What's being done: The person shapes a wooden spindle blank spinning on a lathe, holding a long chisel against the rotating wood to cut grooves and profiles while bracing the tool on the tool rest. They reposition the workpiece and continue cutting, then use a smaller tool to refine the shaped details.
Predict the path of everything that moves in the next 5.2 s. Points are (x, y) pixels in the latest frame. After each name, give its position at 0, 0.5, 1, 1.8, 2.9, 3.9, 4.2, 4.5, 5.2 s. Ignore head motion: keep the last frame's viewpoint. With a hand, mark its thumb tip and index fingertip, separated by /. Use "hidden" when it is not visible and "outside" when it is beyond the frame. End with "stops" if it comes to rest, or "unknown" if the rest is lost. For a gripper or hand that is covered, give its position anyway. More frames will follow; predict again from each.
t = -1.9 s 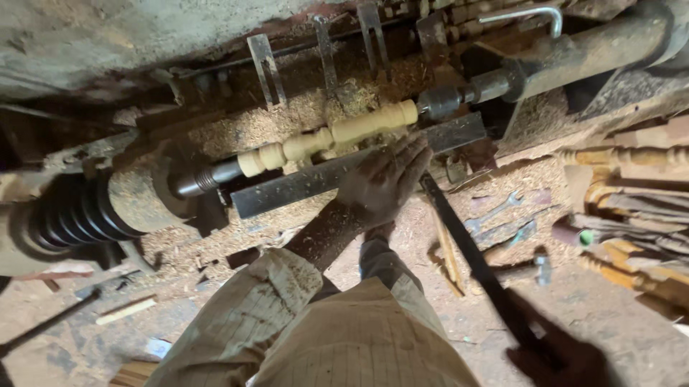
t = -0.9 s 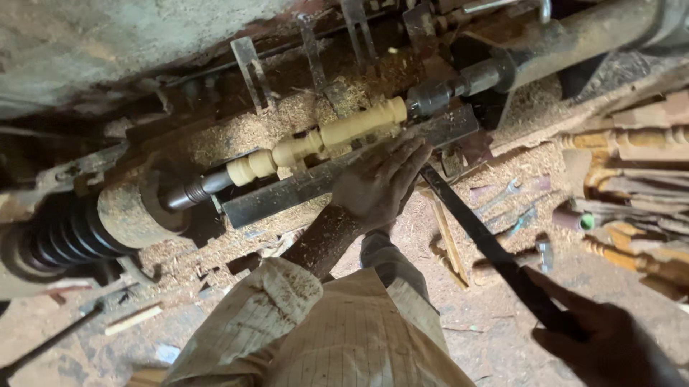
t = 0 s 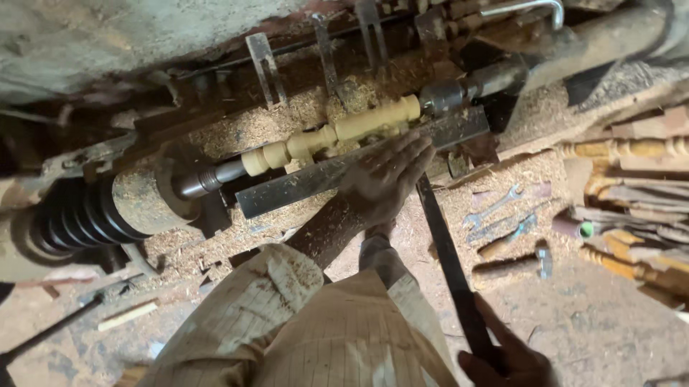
long dark turning chisel: (445, 249) (436, 253) (492, 201) (418, 259) (455, 236) (431, 249) (476, 238) (510, 198) (433, 256)
left hand: (424, 163)/(425, 146) (416, 174)/(425, 163) (413, 167)/(409, 151) (411, 168)/(415, 148) (393, 164)/(398, 151) (426, 160)/(429, 137) (419, 160)/(421, 139) (411, 156)/(414, 139) (431, 155)/(428, 139)
right hand: (468, 356)/(485, 302) (446, 354)/(468, 292) (580, 272)/(554, 219) (413, 353)/(442, 300) (511, 325)/(507, 267) (428, 348)/(454, 292) (531, 345)/(532, 282) (595, 277)/(576, 228) (431, 352)/(461, 307)

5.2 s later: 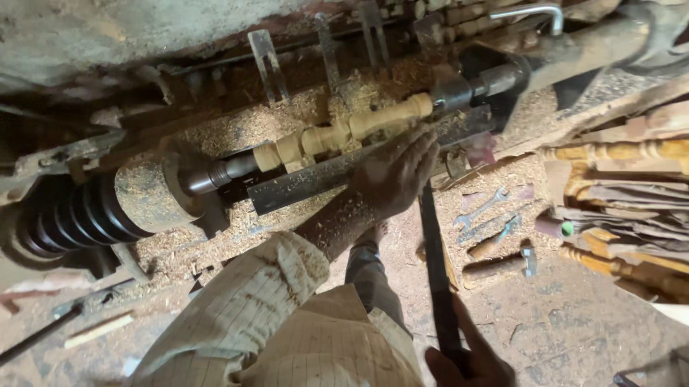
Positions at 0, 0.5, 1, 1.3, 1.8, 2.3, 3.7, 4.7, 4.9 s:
long dark turning chisel: (435, 253) (430, 251) (499, 228) (514, 182) (446, 254) (463, 254) (446, 248) (483, 214) (462, 240)
left hand: (433, 154)/(429, 138) (431, 153)/(430, 133) (427, 145)/(428, 135) (421, 147)/(423, 133) (430, 155)/(431, 135) (424, 162)/(423, 153) (429, 160)/(427, 151) (419, 141)/(420, 127) (422, 141)/(424, 122)
right hand: (434, 349)/(461, 303) (424, 344)/(453, 296) (565, 330)/(557, 273) (588, 239)/(560, 204) (465, 348)/(480, 302) (500, 355)/(509, 299) (457, 341)/(475, 283) (536, 302)/(528, 250) (482, 327)/(491, 273)

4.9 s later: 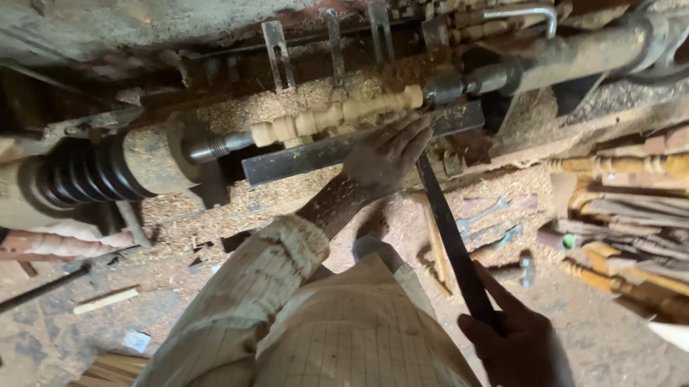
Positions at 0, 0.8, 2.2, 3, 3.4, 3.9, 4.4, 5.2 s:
long dark turning chisel: (450, 234) (451, 225) (418, 234) (486, 218) (461, 230) (473, 219) (469, 189) (475, 206)
left hand: (420, 136)/(422, 118) (407, 143)/(416, 138) (421, 140)/(432, 122) (406, 138)/(412, 130) (422, 144)/(425, 129) (404, 151)/(406, 142) (373, 137)/(381, 126) (401, 142)/(409, 129)
right hand: (462, 320)/(477, 270) (476, 308)/(479, 257) (400, 313)/(434, 272) (537, 293)/(547, 255) (495, 322)/(511, 288) (528, 299)/(541, 261) (538, 249)/(537, 216) (536, 277)/(538, 239)

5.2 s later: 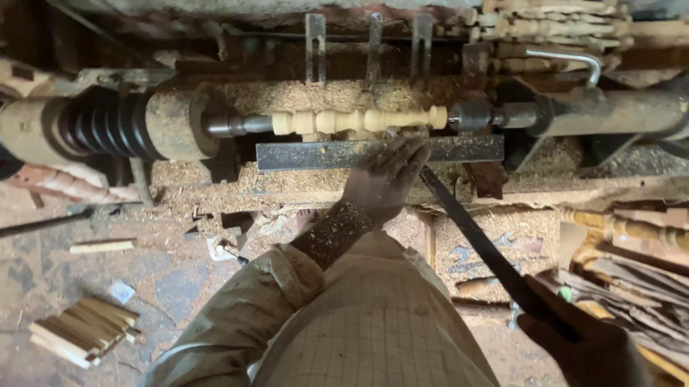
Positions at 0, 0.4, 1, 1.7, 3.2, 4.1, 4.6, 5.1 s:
long dark turning chisel: (478, 239) (461, 263) (431, 266) (513, 245) (434, 271) (446, 269) (432, 272) (491, 253)
left hand: (419, 160)/(429, 149) (435, 168)/(439, 155) (447, 178)/(453, 167) (441, 169)/(456, 157) (411, 177)/(418, 169) (426, 175)/(442, 158) (436, 175)/(445, 162) (427, 166)/(437, 156)
right hand: (523, 323)/(535, 286) (475, 355)/(499, 326) (408, 355)/(445, 334) (568, 347)/(585, 306) (440, 368)/(470, 331) (462, 373)/(487, 339) (413, 361)/(451, 333) (536, 357)/(555, 320)

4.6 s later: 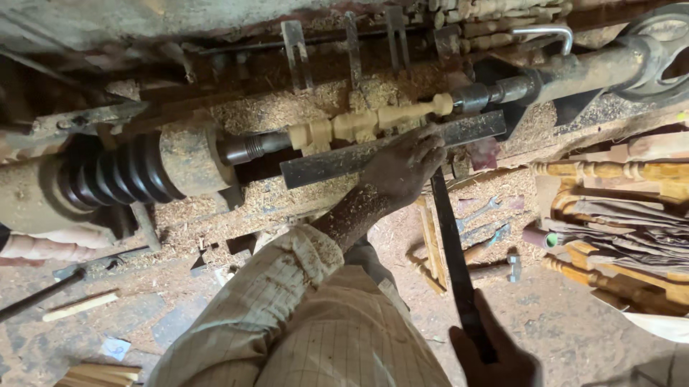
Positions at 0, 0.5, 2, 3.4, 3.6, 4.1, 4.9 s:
long dark turning chisel: (452, 247) (503, 217) (484, 241) (474, 228) (495, 220) (502, 185) (497, 209)
left hand: (435, 157)/(441, 143) (430, 151)/(437, 140) (446, 154)/(449, 143) (434, 140)/(446, 127) (435, 138)/(445, 126) (409, 145)/(413, 120) (434, 139)/(439, 123)
right hand: (455, 333)/(481, 298) (557, 300)/(563, 263) (500, 331)/(520, 292) (485, 306)/(504, 266) (520, 292)/(526, 251) (550, 242)/(540, 203) (520, 279)/(525, 239)

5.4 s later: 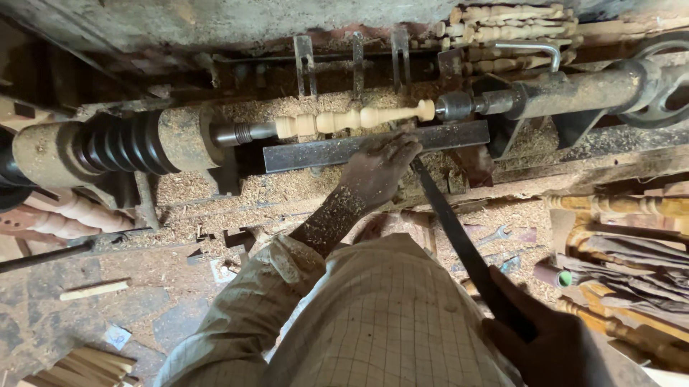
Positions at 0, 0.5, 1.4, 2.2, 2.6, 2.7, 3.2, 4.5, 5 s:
long dark turning chisel: (454, 231) (470, 260) (344, 127) stops
wide flat chisel with blue handle: hidden (387, 158) (403, 160) (396, 173) (396, 229) (394, 243) (350, 246) (330, 210) (342, 209)
left hand: (414, 153)/(417, 152) (326, 239)/(322, 217) (268, 344)/(273, 340) (231, 305)/(233, 304) (246, 313)/(252, 307) (249, 300)/(251, 290) (309, 232)/(316, 234) (322, 200)/(333, 179) (330, 187)/(340, 175)
right hand: (485, 322)/(498, 275) (519, 333)/(519, 291) (383, 186)/(398, 153) (411, 198)/(398, 193) (403, 286)/(402, 274) (404, 300)/(405, 286) (380, 281)/(393, 271) (326, 284)/(348, 239) (361, 279)/(369, 240)

